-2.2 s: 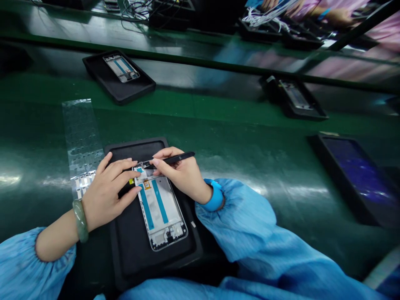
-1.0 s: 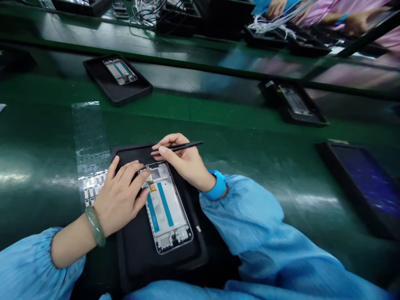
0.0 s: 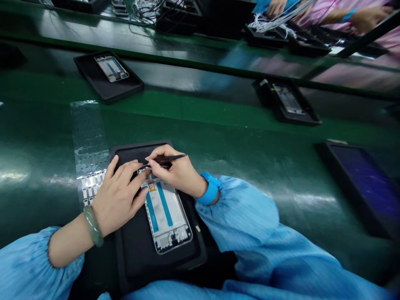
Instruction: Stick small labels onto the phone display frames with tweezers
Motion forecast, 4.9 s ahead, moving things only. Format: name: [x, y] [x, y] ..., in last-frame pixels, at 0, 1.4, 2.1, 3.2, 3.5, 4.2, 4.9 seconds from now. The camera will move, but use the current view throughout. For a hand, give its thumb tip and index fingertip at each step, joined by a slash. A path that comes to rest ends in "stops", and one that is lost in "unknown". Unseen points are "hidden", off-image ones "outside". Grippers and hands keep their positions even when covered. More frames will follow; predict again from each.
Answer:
black tweezers: [165, 160] [167, 156] [163, 160] [160, 159] [145, 153] [162, 161] [170, 171]
right hand: [152, 162]/[151, 160] [154, 159]/[152, 155] [153, 161]/[150, 158] [148, 162]/[144, 159] [140, 159]/[136, 154] [149, 164]/[146, 162] [153, 172]/[152, 171]

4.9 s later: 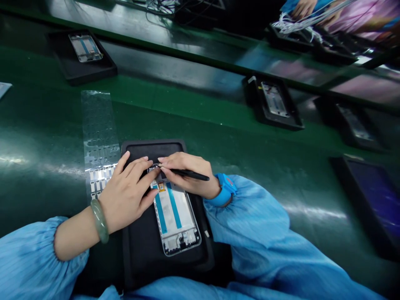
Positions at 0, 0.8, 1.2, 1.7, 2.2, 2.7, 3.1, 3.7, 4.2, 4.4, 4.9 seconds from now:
black tweezers: [182, 172] [172, 168] [163, 158] [171, 154] [174, 152] [180, 149] [183, 149] [177, 152] [174, 158] [165, 165] [177, 151]
right hand: [164, 172]/[163, 170] [159, 172]/[157, 168] [154, 163]/[153, 158] [161, 158]/[160, 156] [163, 156]/[163, 154] [165, 151]/[165, 149] [167, 151]/[167, 150] [162, 156]/[162, 154] [162, 160]/[159, 158] [159, 163]/[155, 164] [162, 156]/[162, 153]

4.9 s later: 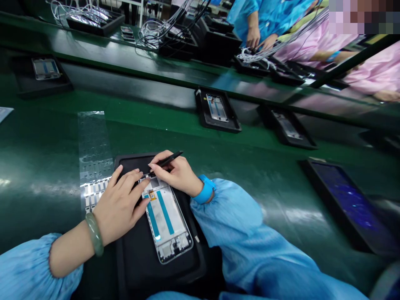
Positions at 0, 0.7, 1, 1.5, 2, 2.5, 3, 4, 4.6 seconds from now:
black tweezers: [165, 162] [171, 152] [190, 141] hidden hidden hidden [126, 259] [96, 183] [105, 170]
black tray with phone display frame: [160, 222] [161, 220] [166, 194] [159, 124] [127, 101] stops
black tray with phone display frame: [217, 109] [217, 109] [217, 109] [217, 109] [208, 105] [192, 129] [156, 185] [138, 221] [138, 221]
clear plastic label sheet: [96, 162] [96, 162] [96, 162] [91, 164] [68, 165] [72, 167] [72, 167] [84, 163] [87, 173]
left hand: [147, 196]/[151, 181] [146, 197]/[151, 184] [134, 191]/[140, 175] [110, 206]/[114, 181] [92, 200]/[90, 175] [81, 199]/[76, 173] [83, 200]/[79, 174] [88, 192]/[93, 190] [83, 188]/[89, 182]
right hand: [151, 168]/[152, 165] [166, 157]/[167, 153] [183, 147]/[183, 145] [196, 128]/[195, 134] [195, 124]/[202, 120] [181, 151]/[186, 145] [130, 263]/[131, 245] [84, 191]/[88, 185] [90, 178]/[99, 181]

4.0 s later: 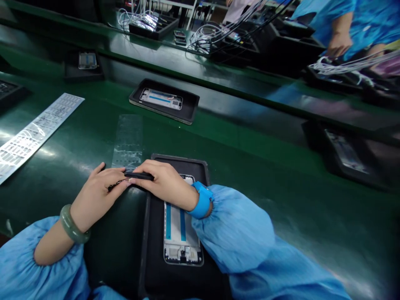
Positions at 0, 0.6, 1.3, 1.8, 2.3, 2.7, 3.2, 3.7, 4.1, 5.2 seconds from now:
black tweezers: [139, 176] [149, 166] [156, 165] [158, 166] [160, 163] [157, 169] [151, 180] [145, 194] [140, 201] [169, 157]
clear plastic label sheet: [127, 154] [129, 165] [129, 165] [129, 166] [124, 169] [123, 170] [121, 170] [123, 169] [123, 170] [118, 181]
left hand: [130, 182]/[132, 181] [130, 177]/[131, 173] [128, 173]/[130, 171] [127, 172]/[129, 169] [128, 175]/[128, 172] [123, 173]/[129, 170] [130, 193]/[131, 170] [126, 178]/[134, 185] [126, 172]/[132, 187] [142, 208]/[136, 176]
right hand: [130, 181]/[131, 175] [137, 170]/[142, 175] [139, 168]/[143, 177] [143, 165]/[152, 179] [139, 173]/[143, 174] [140, 176]/[141, 176] [139, 185]/[134, 180] [137, 194]/[131, 191] [135, 198]/[128, 194] [151, 161]/[151, 157]

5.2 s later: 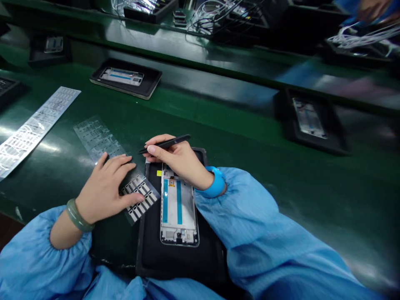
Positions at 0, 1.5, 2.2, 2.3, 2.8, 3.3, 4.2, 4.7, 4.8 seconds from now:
black tweezers: [165, 144] [150, 146] [151, 147] [151, 146] [156, 141] [162, 149] [207, 153] [201, 154] [205, 152]
clear plastic label sheet: [116, 169] [112, 150] [115, 145] stops
small label: hidden hidden hidden hidden [132, 156] [129, 157] [176, 163] stops
left hand: [141, 195]/[135, 166] [131, 172]/[135, 155] [130, 170]/[135, 157] [131, 171]/[135, 156] [133, 174]/[135, 152] [127, 161]/[129, 163] [145, 180]/[151, 177] [166, 179]/[168, 173] [166, 180]/[170, 172]
right hand: [147, 148]/[148, 145] [136, 150]/[143, 151] [135, 149]/[143, 151] [136, 149]/[143, 151] [143, 139]/[148, 145] [143, 151]/[149, 148] [191, 152]/[197, 153] [185, 152]/[190, 153] [187, 151]/[192, 153]

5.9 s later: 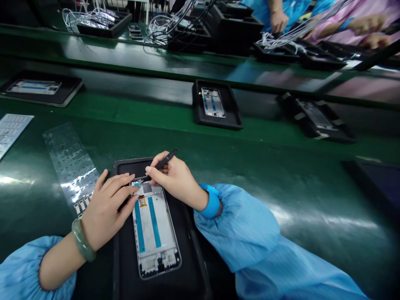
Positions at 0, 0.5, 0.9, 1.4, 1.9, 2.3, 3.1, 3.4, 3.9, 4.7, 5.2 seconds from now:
black tweezers: [161, 164] [160, 164] [160, 165] [161, 165] [154, 174] [158, 170] [155, 174] [152, 166] [149, 177] [156, 183] [161, 165]
left hand: [134, 195]/[138, 191] [134, 195]/[139, 190] [135, 195]/[142, 187] [137, 196]/[143, 184] stops
right hand: [147, 169]/[151, 168] [146, 169]/[150, 169] [145, 170]/[151, 168] [147, 170]/[150, 167] [146, 175]/[145, 173] [145, 173]/[146, 171] [142, 176]/[143, 173] [140, 172]/[142, 170] [143, 174]/[141, 177] [144, 179]/[143, 181] [144, 171]/[149, 169]

